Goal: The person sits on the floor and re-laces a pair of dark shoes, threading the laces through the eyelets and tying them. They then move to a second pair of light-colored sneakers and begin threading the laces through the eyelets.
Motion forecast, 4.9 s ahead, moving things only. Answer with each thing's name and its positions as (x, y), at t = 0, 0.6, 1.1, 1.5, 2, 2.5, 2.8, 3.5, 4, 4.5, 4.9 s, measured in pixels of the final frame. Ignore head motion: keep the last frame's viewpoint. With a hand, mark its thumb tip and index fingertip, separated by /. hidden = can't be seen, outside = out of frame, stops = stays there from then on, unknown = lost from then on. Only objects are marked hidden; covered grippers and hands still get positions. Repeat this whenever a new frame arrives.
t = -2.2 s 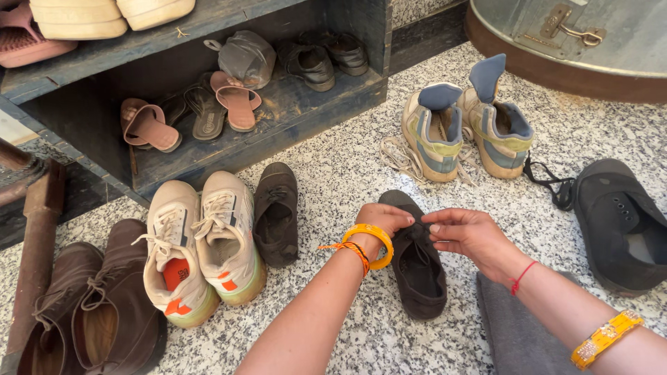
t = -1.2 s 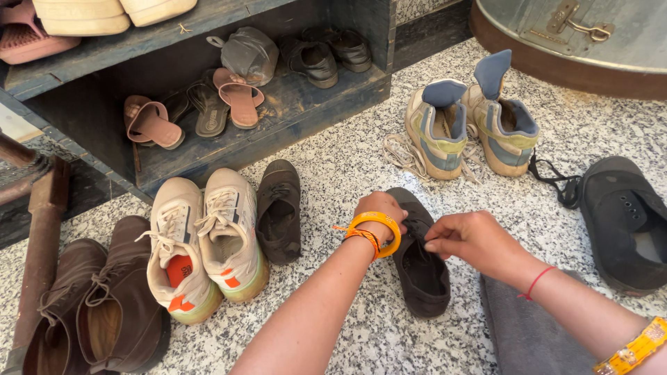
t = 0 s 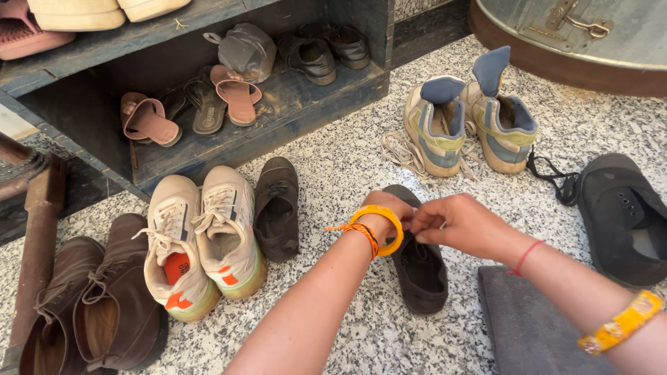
left hand: (411, 212)/(407, 214) (419, 215)/(410, 208) (415, 223)/(406, 203) (418, 224)/(412, 204) (405, 220)/(401, 208) (404, 217)/(400, 208) (410, 221)/(399, 206) (410, 224)/(393, 199) (389, 230)/(386, 211) (408, 222)/(410, 219) (401, 223)/(401, 219)
right hand: (423, 235)/(416, 227) (421, 219)/(418, 216) (422, 219)/(418, 215) (423, 211)/(420, 207) (422, 228)/(417, 220) (419, 227)/(422, 218) (420, 226)/(419, 216) (423, 231)/(420, 218) (447, 233)/(443, 227) (414, 253)/(435, 246) (418, 247)/(428, 247)

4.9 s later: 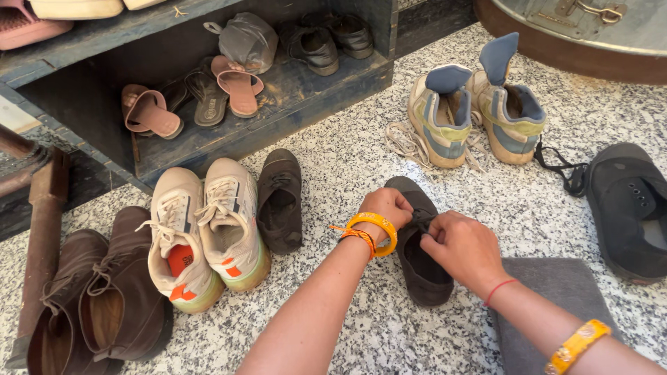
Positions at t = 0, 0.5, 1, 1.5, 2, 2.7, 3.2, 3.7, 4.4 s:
left hand: (407, 215)/(406, 212) (404, 210)/(407, 207) (419, 213)/(408, 213) (407, 201)/(401, 206) (412, 224)/(402, 212) (403, 220)/(402, 211) (409, 229)/(398, 215) (406, 222)/(403, 216) (413, 212)/(404, 215)
right hand: (425, 240)/(435, 240) (429, 253)/(442, 252) (434, 239)/(436, 228) (432, 237)/(433, 223) (420, 229)/(426, 213) (422, 232)/(425, 225) (429, 236)/(432, 227) (427, 245)/(439, 231) (416, 245)/(424, 251)

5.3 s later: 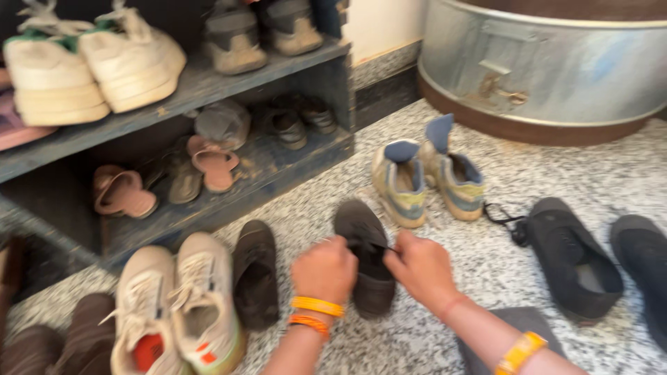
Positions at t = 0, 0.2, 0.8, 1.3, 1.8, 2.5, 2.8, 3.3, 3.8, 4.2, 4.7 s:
dark brown canvas shoe: (366, 257) (356, 235) (386, 286) (370, 264) (380, 262) (390, 268) (370, 250) (370, 218) (380, 210) (432, 277) (384, 238)
grey cloth with pink trim: (516, 328) (516, 328) (516, 328) (505, 359) (408, 203) (417, 228) (561, 218) (470, 309) (466, 350) (496, 242) (537, 345)
left hand: (345, 250)/(337, 254) (335, 241)/(325, 245) (365, 270)/(359, 277) (367, 263)/(374, 276) (364, 253)/(368, 259) (383, 246)/(376, 243) (352, 230)/(353, 237) (340, 206)/(350, 205) (367, 199)/(351, 205) (437, 308)/(443, 301) (374, 219)/(360, 224)
right hand: (386, 253)/(399, 254) (378, 243)/(389, 246) (429, 318)/(430, 293) (488, 327)/(473, 297) (419, 237)/(402, 199) (453, 255)/(423, 228) (557, 191)/(554, 164) (480, 266)/(483, 230) (473, 308)/(470, 267) (502, 222)/(486, 194) (429, 275)/(444, 266)

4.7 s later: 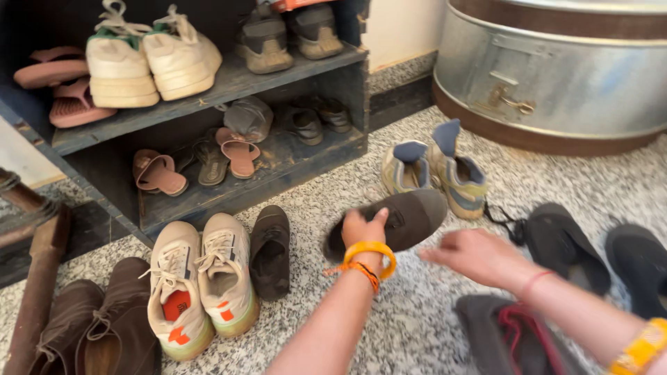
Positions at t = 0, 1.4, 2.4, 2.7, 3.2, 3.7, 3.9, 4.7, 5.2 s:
dark brown canvas shoe: (391, 222) (292, 215) (321, 224) stops
beige and blue sneaker: (406, 170) hidden (420, 232) (421, 280) (409, 297) (409, 297) (407, 297) (403, 297) (401, 296)
off-white shoelace: (379, 200) (379, 200) hidden hidden (398, 296) (392, 287) (393, 290) (390, 289) (420, 226)
left hand: (383, 208)/(370, 212) (266, 231)/(265, 221) (368, 238)/(358, 225) (378, 235)/(376, 237) (373, 262)/(377, 274) (383, 258)/(379, 273) (400, 283)/(384, 278) (394, 276)/(376, 275) (406, 223)/(404, 214)
right hand: (429, 257)/(443, 253) (313, 236)/(316, 230) (417, 280)/(415, 271) (418, 323)/(424, 307) (418, 274)/(415, 249) (415, 271)/(406, 259) (414, 266)/(405, 257) (425, 285)/(415, 278) (430, 226)/(428, 209)

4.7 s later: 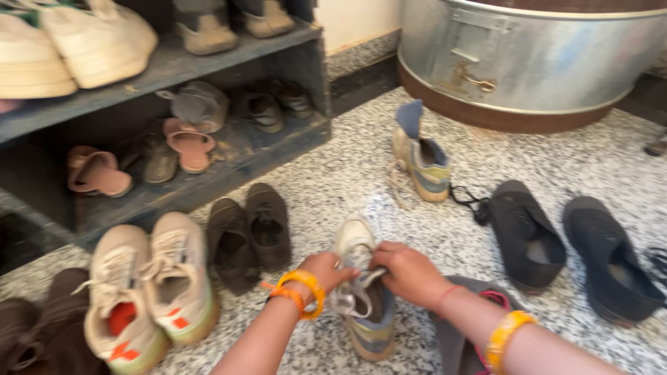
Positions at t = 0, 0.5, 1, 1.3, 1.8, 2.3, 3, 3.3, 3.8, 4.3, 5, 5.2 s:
off-white shoelace: (352, 283) (378, 217) (409, 188) (464, 247) (403, 236) (373, 236) (323, 197) (373, 230) (338, 158) (363, 213) (372, 213) (377, 213)
left hand: (355, 270)/(338, 269) (363, 215)/(361, 204) (391, 195)/(392, 189) (351, 179)/(359, 169) (396, 243)/(399, 226) (359, 239)/(363, 225) (168, 193)/(180, 185) (248, 185)/(255, 184) (312, 152)/(319, 164) (355, 214)/(356, 222) (356, 187)/(362, 200) (362, 184)/(368, 196)
right hand: (385, 278)/(375, 272) (385, 217)/(384, 198) (434, 175)/(429, 171) (457, 211)/(450, 206) (411, 261)/(407, 254) (387, 238)/(388, 236) (456, 199)/(454, 202) (441, 209)/(439, 212) (407, 194)/(407, 187) (373, 223)/(363, 198) (372, 196)/(363, 181) (384, 197)/(369, 183)

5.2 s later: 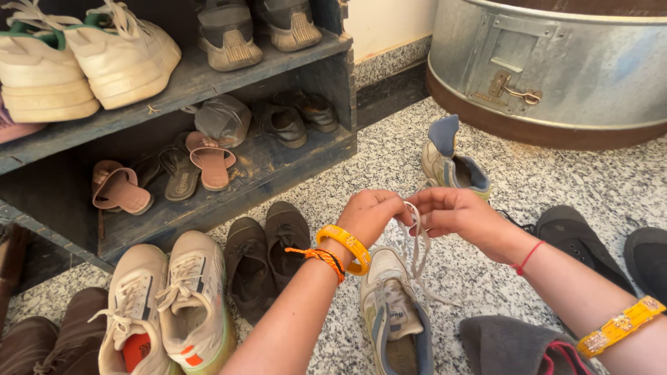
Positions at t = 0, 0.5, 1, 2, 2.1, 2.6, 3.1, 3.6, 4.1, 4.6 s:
off-white shoelace: (418, 242) (384, 218) (387, 218) (389, 223) (387, 222) (389, 221) (390, 222) stops
left hand: (401, 208)/(407, 222) (363, 187)/(359, 190) (370, 233)/(373, 224) (394, 270)/(394, 259) (394, 270)/(394, 258) (394, 270)/(394, 257) (394, 269)/(395, 257) (389, 264)/(393, 257) (396, 271)/(389, 255) (361, 283)/(343, 266)
right hand: (425, 222)/(407, 203) (456, 218)/(463, 197) (451, 313)/(447, 304) (410, 264)/(409, 263) (409, 266)/(408, 261) (410, 261)/(405, 244) (407, 262)/(409, 244) (410, 274)/(413, 243) (410, 274)/(415, 254) (412, 275)/(418, 261)

